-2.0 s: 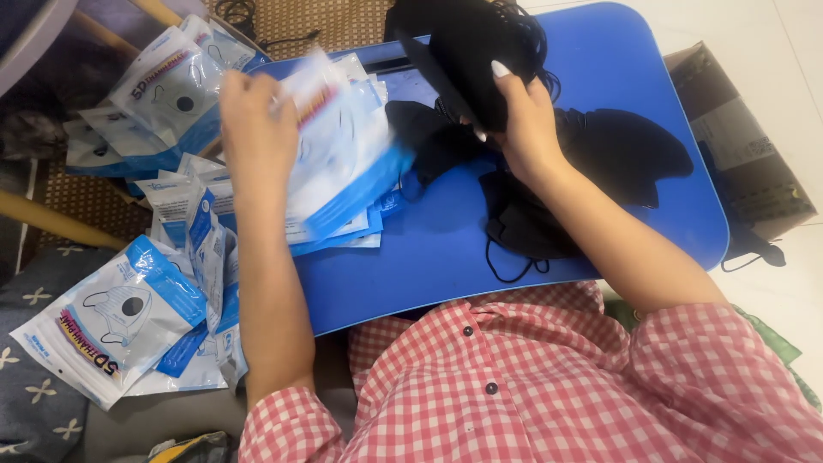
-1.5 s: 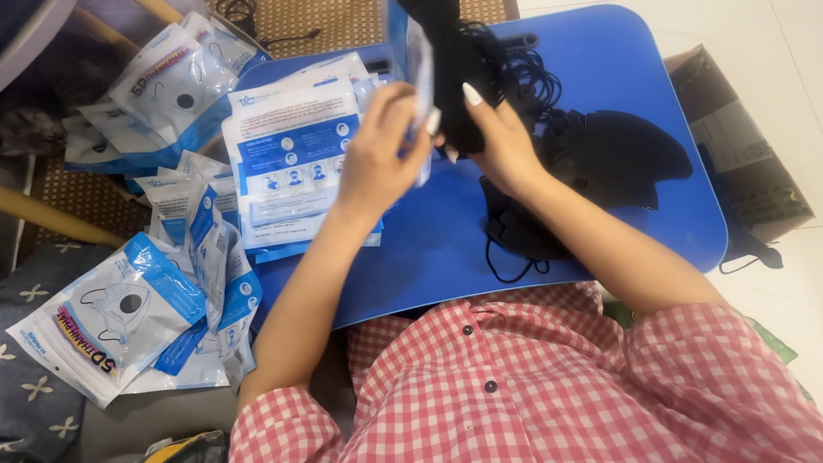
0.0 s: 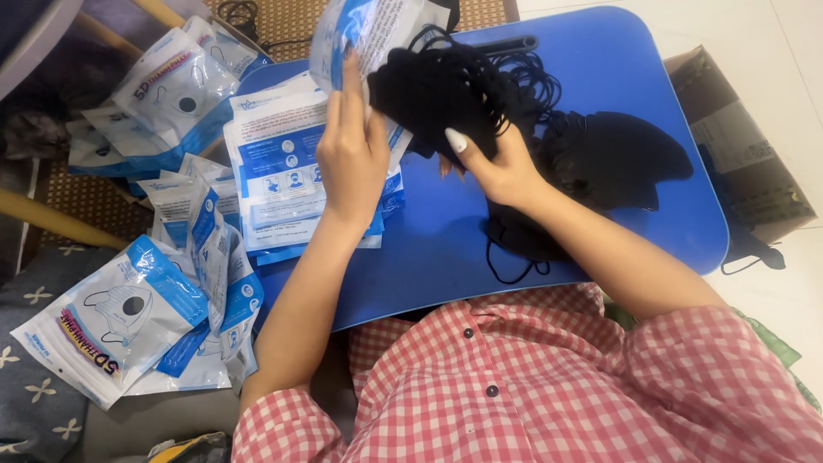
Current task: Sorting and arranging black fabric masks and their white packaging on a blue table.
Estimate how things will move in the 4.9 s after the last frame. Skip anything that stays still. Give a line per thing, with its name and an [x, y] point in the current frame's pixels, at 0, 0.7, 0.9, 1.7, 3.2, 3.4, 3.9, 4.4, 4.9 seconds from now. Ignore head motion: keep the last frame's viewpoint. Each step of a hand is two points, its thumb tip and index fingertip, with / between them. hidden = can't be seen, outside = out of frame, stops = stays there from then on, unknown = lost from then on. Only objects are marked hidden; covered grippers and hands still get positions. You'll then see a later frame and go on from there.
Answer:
white and blue mask pouch: [373, 45] [368, 38] [367, 45] [430, 74] [404, 70] [398, 62] [123, 192] [190, 267] [190, 267]
left hand: [366, 107]/[353, 64] [359, 99]/[332, 55] [386, 108]/[366, 66] [456, 150]/[474, 115] [371, 85]/[400, 86] [373, 98]/[390, 124] [122, 166]/[72, 107] [286, 82]/[279, 42] [403, 122]/[416, 98]
right hand: [449, 133]/[446, 160] [445, 133]/[448, 170] [444, 135]/[439, 127] [462, 120]/[456, 101] [460, 97]/[452, 105] [475, 79]/[467, 106] [477, 82]/[452, 94] [491, 72]/[483, 56] [457, 134]/[479, 92]

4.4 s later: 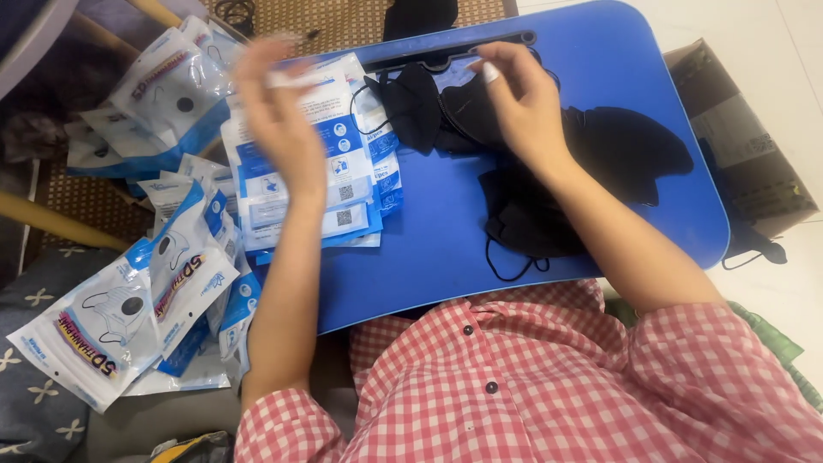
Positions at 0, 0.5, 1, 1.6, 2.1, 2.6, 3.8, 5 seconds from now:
stack of black fabric masks: [473, 105] [473, 105] [473, 105] [474, 96] [401, 101] [369, 94] [403, 106] [372, 98]
left hand: [283, 81]/[275, 41] [401, 120]/[414, 96] [414, 125]/[430, 108] [414, 126]/[429, 108] [407, 103]/[435, 108] [348, 91]/[355, 91] [375, 97]/[422, 95] [350, 89]/[364, 128]
right hand: [489, 68]/[481, 53] [456, 132]/[478, 89] [458, 133]/[473, 93] [494, 87]/[490, 77] [439, 144]/[418, 111] [460, 130]/[478, 92] [426, 153]/[408, 112] [477, 114]/[486, 127]

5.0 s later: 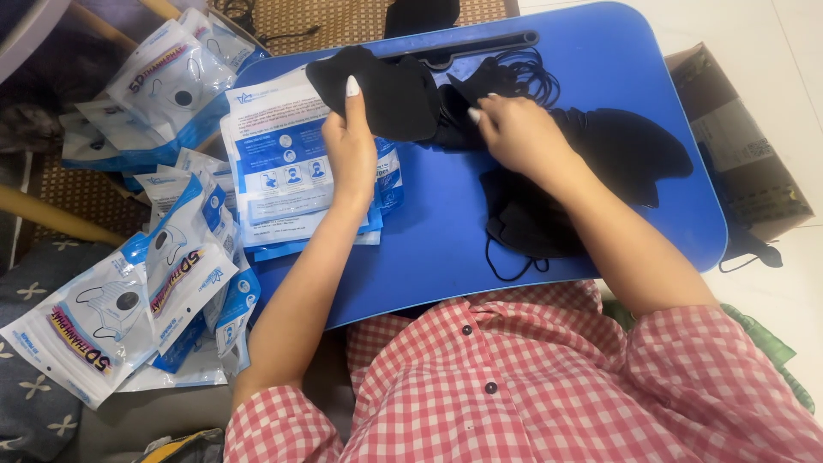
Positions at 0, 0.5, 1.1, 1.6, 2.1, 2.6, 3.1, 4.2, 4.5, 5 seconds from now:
stack of black fabric masks: [375, 95] [414, 110] [368, 85] [369, 89] [381, 93] [403, 102] [381, 93] [364, 91] [364, 90] [402, 100]
small bunch of black masks: [453, 132] [453, 132] [453, 132] [453, 132] [453, 132] [453, 132] [453, 132] [470, 112] [474, 106] hidden
left hand: [353, 86]/[366, 125] [396, 96]/[411, 144] [342, 87]/[370, 100] [353, 88]/[373, 101] [364, 90]/[383, 116] [389, 92]/[429, 109] [358, 88]/[368, 132] [341, 86]/[372, 102] [342, 87]/[372, 101] [395, 94]/[428, 100]
right hand: [480, 114]/[489, 127] [443, 134]/[429, 103] [467, 120]/[482, 76] [475, 119]/[488, 120] [511, 94]/[509, 76] [448, 129]/[428, 101] [473, 97]/[470, 58] [506, 91]/[521, 103] [516, 83]/[507, 92] [429, 150]/[420, 109]

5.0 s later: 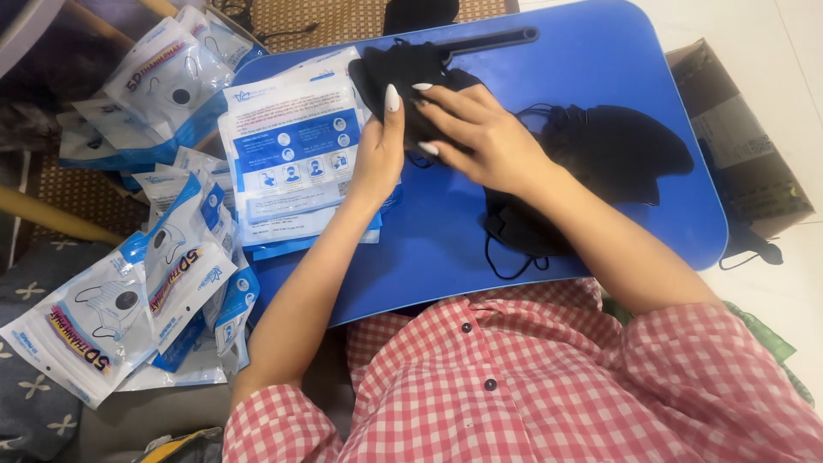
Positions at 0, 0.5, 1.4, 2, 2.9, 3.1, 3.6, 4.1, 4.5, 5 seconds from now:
stack of black fabric masks: [401, 96] [405, 79] [380, 53] [351, 66] [425, 73] [425, 76] [348, 57] [352, 58] [353, 59] [356, 64]
small bunch of black masks: hidden hidden [451, 126] [451, 117] [463, 141] [461, 137] [456, 128] [455, 96] [465, 108] [477, 97]
left hand: [393, 91]/[427, 96] [382, 86]/[400, 63] [376, 82]/[383, 76] [344, 83]/[351, 80] [414, 107]/[423, 90] [424, 105]/[427, 91] [352, 82]/[345, 66] [354, 83]/[352, 66] stops
right hand: [428, 148]/[419, 106] [439, 131]/[429, 150] [461, 88]/[452, 106] [467, 120]/[457, 103] [451, 100]/[446, 108] [448, 107]/[444, 116] [461, 154]/[470, 101] [464, 94]/[475, 95] [488, 106]/[503, 70] [463, 159]/[448, 114]

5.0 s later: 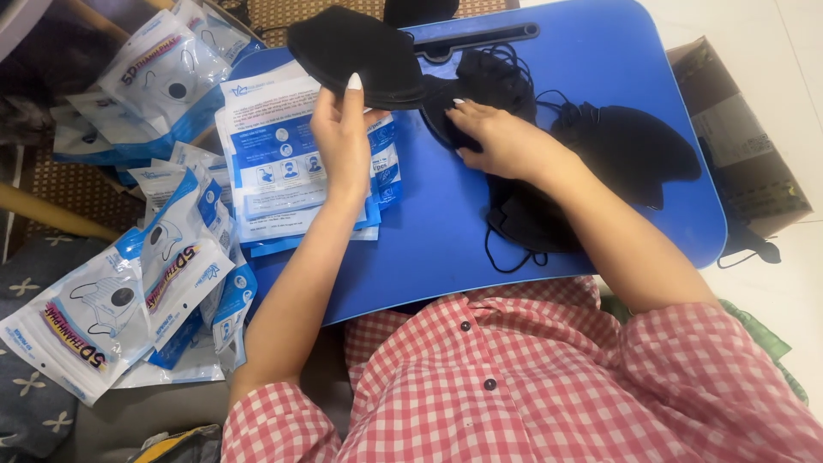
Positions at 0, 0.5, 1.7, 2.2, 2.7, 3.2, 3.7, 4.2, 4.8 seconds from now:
stack of black fabric masks: [356, 58] [370, 64] [387, 73] [343, 55] [361, 66] [430, 103] [408, 90] [397, 88] [397, 87]
small bunch of black masks: [478, 93] [488, 84] [474, 90] [471, 91] [473, 71] [462, 105] hidden hidden hidden
loose pile of black masks: [530, 216] [530, 216] [530, 216] [530, 216] [530, 216] [530, 216] [530, 216] [486, 122] [502, 107]
flat pile of black masks: [633, 152] [633, 152] [633, 152] [633, 152] [633, 152] [633, 152] [600, 149] [593, 97] [572, 87]
left hand: [356, 79]/[355, 63] [370, 81]/[369, 65] [375, 86]/[383, 81] [326, 79]/[319, 60] [346, 80]/[349, 68] [401, 92]/[422, 94] [392, 92]/[388, 74] [383, 89]/[382, 73] [383, 89]/[380, 72]
right hand: [463, 156]/[448, 110] [474, 128]/[475, 129] [475, 103]/[475, 75] [498, 87]/[493, 63] [506, 48]/[503, 55] [474, 86]/[464, 75] [539, 187]/[543, 70] [478, 127]/[519, 58] [535, 119]/[545, 40]

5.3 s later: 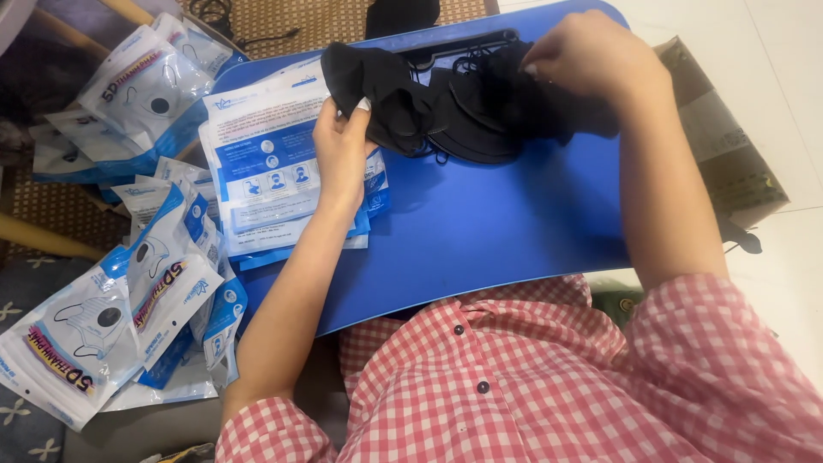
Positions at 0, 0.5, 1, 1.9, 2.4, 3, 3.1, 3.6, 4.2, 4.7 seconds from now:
stack of black fabric masks: [379, 99] [378, 95] [376, 94] [399, 114] [396, 114] [399, 111] [399, 112] [400, 103] [405, 105] [405, 134]
flat pile of black masks: [559, 100] [582, 92] stops
single black fabric mask: hidden [468, 111] [476, 93] [443, 69] [477, 18] [457, 31] [454, 32] [413, 86] hidden hidden
left hand: [366, 99]/[361, 82] [362, 98]/[355, 80] [357, 97]/[348, 78] [380, 100]/[365, 89] [373, 106]/[362, 98] [386, 108]/[383, 99] [386, 106]/[383, 97] [393, 96]/[402, 84] [381, 106]/[376, 78] [377, 118]/[371, 88]
right hand: [542, 68]/[526, 71] [456, 150]/[459, 122] [482, 89]/[477, 81] [489, 51]/[488, 68] [506, 44]/[505, 0] [503, 45]/[512, 51] [499, 40]/[507, 49] [416, 140]/[409, 108] [412, 148]/[409, 137] [424, 166]/[391, 209]

